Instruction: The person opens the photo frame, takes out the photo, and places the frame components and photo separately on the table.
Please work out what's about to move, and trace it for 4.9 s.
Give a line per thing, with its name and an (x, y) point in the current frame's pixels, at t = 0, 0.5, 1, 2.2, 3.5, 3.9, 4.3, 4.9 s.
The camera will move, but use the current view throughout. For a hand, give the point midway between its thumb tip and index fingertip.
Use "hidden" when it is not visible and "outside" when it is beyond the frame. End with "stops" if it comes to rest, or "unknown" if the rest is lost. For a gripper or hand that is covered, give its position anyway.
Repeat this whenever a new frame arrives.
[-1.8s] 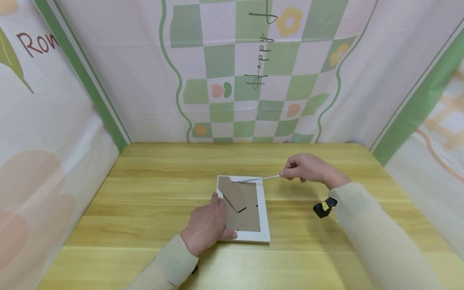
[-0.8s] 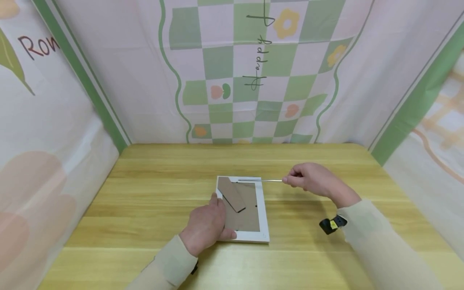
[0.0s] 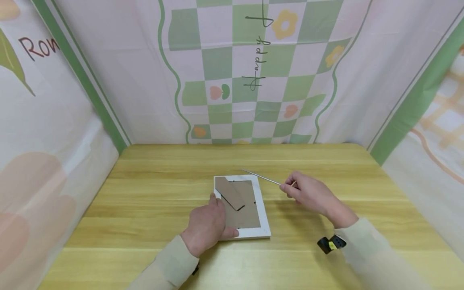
long screwdriver with black and yellow handle: (278, 184) (278, 186) (279, 187) (276, 190) stops

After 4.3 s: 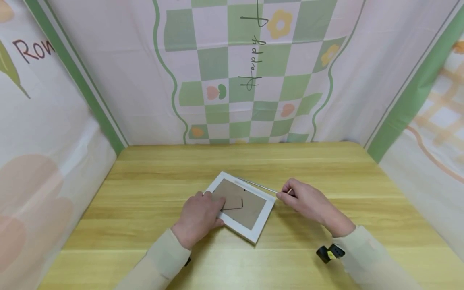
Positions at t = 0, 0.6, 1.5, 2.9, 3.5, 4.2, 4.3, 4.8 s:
long screwdriver with black and yellow handle: (275, 192) (274, 192) (277, 194) (278, 200) (278, 201) (276, 204) stops
right hand: (289, 195) (289, 195) (289, 196) (292, 204) (291, 206) (289, 208) stops

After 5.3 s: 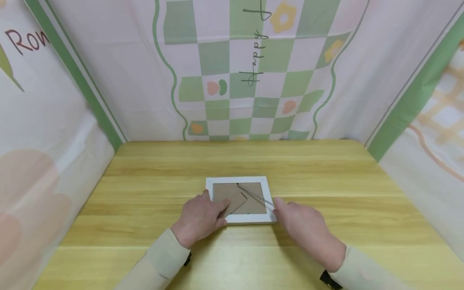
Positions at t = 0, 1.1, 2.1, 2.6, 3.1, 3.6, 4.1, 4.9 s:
long screwdriver with black and yellow handle: (271, 206) (277, 198) (278, 192) (279, 194) (278, 193) (278, 191) (280, 194) (277, 196)
right hand: (287, 212) (292, 203) (292, 195) (293, 197) (293, 195) (294, 195) (295, 196) (293, 200)

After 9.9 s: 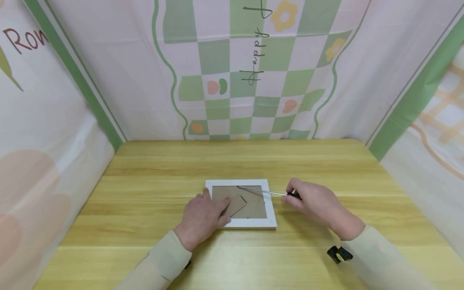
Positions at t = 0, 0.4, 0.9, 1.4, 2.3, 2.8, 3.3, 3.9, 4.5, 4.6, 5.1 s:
long screwdriver with black and yellow handle: (279, 194) (279, 189) (278, 181) (279, 186) (279, 185) (279, 183) (280, 185) (279, 185) stops
right hand: (295, 197) (295, 192) (297, 181) (296, 188) (295, 188) (297, 184) (297, 188) (295, 187) (297, 182) stops

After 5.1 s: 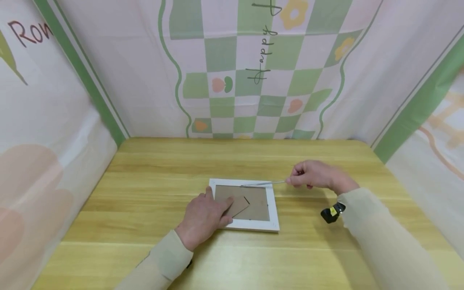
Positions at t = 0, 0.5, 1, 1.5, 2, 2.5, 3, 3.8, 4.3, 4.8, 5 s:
long screwdriver with black and yellow handle: (282, 182) (285, 187) (294, 187) (303, 192) (335, 192) (362, 209) (360, 220) (362, 222) (362, 206) stops
left hand: (243, 209) (243, 209) (243, 209) (244, 210) (244, 212) (246, 215) (247, 216) (246, 214) (236, 209) (231, 196) (235, 193)
right hand: (302, 183) (301, 188) (301, 188) (304, 192) (318, 190) (329, 207) (325, 215) (330, 213) (311, 201) (289, 218) (289, 228)

